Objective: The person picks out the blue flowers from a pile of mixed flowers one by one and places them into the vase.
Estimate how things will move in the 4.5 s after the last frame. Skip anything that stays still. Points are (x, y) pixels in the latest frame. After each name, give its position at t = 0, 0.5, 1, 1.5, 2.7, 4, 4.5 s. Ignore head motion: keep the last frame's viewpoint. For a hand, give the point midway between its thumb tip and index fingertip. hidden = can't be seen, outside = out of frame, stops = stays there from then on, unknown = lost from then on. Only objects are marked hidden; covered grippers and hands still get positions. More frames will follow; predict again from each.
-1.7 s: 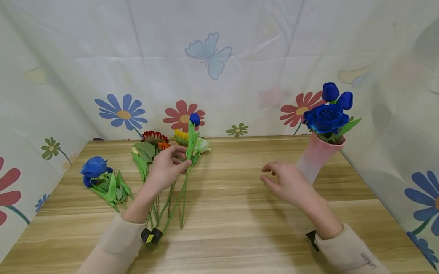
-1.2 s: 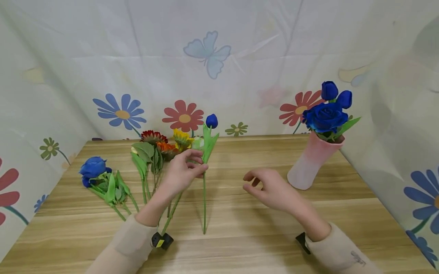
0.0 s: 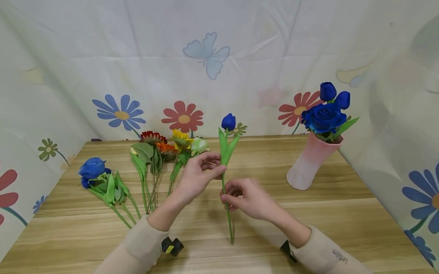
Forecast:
blue tulip: (224, 164) (226, 166) (228, 166) (230, 168) (255, 155) (249, 159) (250, 162)
left hand: (228, 162) (229, 164) (230, 165) (233, 168) (195, 164) (192, 167) (192, 169)
right hand: (224, 197) (226, 183) (227, 178) (229, 180) (254, 168) (262, 162) (264, 162)

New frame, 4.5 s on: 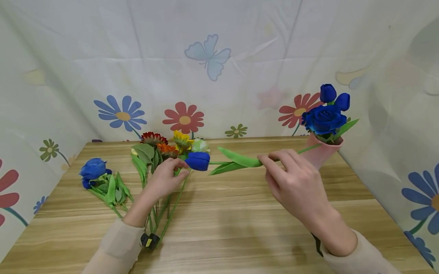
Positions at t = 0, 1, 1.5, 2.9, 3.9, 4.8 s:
blue tulip: (251, 162) (273, 142) (295, 126) (317, 116) (318, 126) (319, 130)
right hand: (265, 162) (286, 144) (303, 132) (322, 126) (321, 131) (321, 139)

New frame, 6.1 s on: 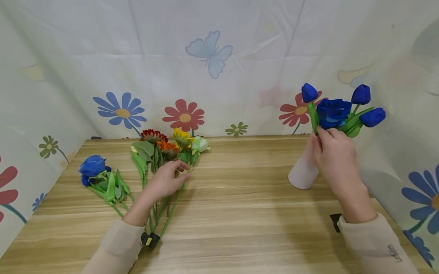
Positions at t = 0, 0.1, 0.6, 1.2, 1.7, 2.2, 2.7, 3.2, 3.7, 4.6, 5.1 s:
blue rose with leafy stem: (105, 186) (105, 186) (105, 186) (105, 186) (105, 186) (105, 186) (105, 186) hidden hidden (128, 168) (139, 166)
blue tulip: (106, 199) (106, 199) (106, 199) (106, 199) (106, 199) (106, 199) hidden hidden hidden hidden (116, 167)
blue tulip: (123, 185) (123, 185) (123, 185) (123, 185) (123, 185) (123, 185) hidden hidden hidden (141, 172) hidden
right hand: (314, 134) (314, 134) (312, 133) (270, 160) (268, 165) (271, 165) stops

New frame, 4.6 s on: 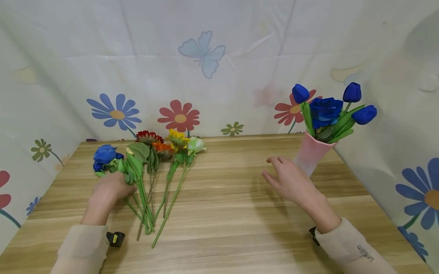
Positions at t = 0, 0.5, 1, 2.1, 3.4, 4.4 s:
blue rose with leafy stem: (120, 170) (131, 168) (130, 167) (147, 155) (195, 151) (218, 153)
blue tulip: hidden (110, 169) (114, 174) (115, 181) stops
left hand: (136, 188) (135, 183) (130, 185) (154, 165) (200, 164) (224, 164)
right hand: (267, 167) (268, 167) (267, 167) (265, 167) (249, 178) (222, 187)

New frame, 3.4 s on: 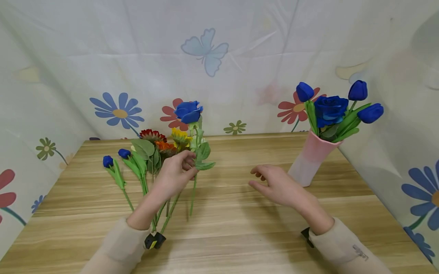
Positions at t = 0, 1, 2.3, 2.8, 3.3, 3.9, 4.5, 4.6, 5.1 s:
blue rose with leafy stem: (199, 151) (221, 153) (222, 157) (224, 158) (224, 159) (239, 149) (249, 143) stops
left hand: (202, 163) (227, 163) (226, 160) (229, 162) (230, 163) (216, 161) (203, 166) (202, 166) (197, 166)
right hand: (252, 178) (225, 186) (227, 176) (228, 175) (230, 176) (244, 166) (255, 159) (257, 158) (267, 155)

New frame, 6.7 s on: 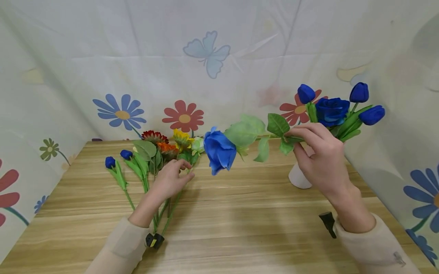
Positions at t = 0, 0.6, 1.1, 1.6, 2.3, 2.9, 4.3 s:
blue rose with leafy stem: (265, 136) (298, 105) (317, 93) (312, 105) (311, 111) (314, 112) (312, 117)
right hand: (291, 138) (310, 118) (323, 109) (319, 122) (319, 131) (314, 136) (318, 129)

